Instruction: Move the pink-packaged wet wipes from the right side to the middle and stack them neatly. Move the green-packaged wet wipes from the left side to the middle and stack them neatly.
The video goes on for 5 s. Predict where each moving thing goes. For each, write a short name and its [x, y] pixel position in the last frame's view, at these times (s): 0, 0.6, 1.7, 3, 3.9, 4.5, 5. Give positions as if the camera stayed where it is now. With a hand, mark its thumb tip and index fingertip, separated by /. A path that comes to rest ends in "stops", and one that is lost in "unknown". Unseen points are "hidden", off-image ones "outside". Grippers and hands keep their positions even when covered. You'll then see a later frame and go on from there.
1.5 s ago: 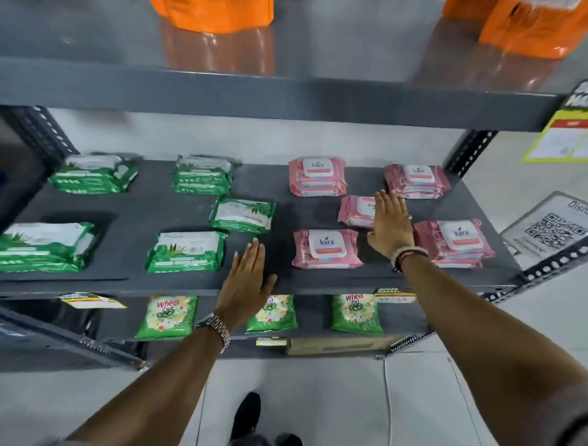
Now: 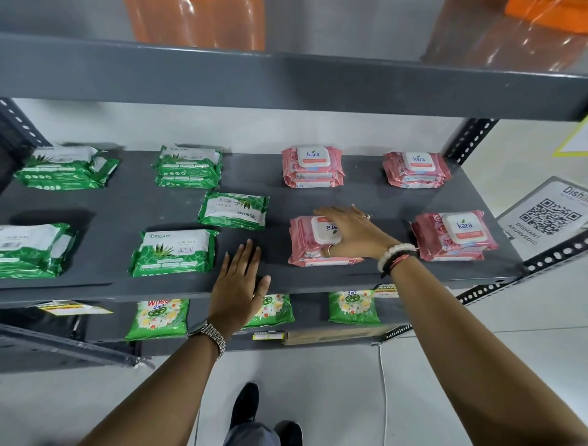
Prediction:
green aloe wet wipes pack: [233, 211] [233, 211] [233, 211] [217, 206] [151, 237] [156, 238] [157, 241]
left hand: [267, 276]/[257, 250] [266, 275]/[256, 251] [267, 276]/[257, 252] [115, 282]/[115, 260] stops
right hand: [322, 252]/[316, 210] [330, 212]/[339, 190] [319, 253]/[322, 212] [212, 225]/[226, 190] [136, 246]/[165, 206] [188, 235]/[137, 226] [146, 257]/[162, 215]

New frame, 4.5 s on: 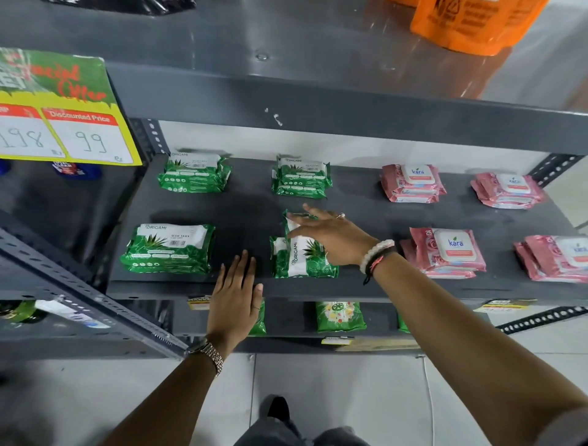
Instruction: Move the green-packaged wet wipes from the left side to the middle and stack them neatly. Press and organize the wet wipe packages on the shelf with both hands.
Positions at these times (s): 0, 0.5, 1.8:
left hand: [258, 282]/[252, 261] [258, 282]/[252, 261] [334, 256]/[314, 224]
right hand: [333, 243]/[287, 232] [297, 261]/[303, 223] [433, 244]/[448, 220]

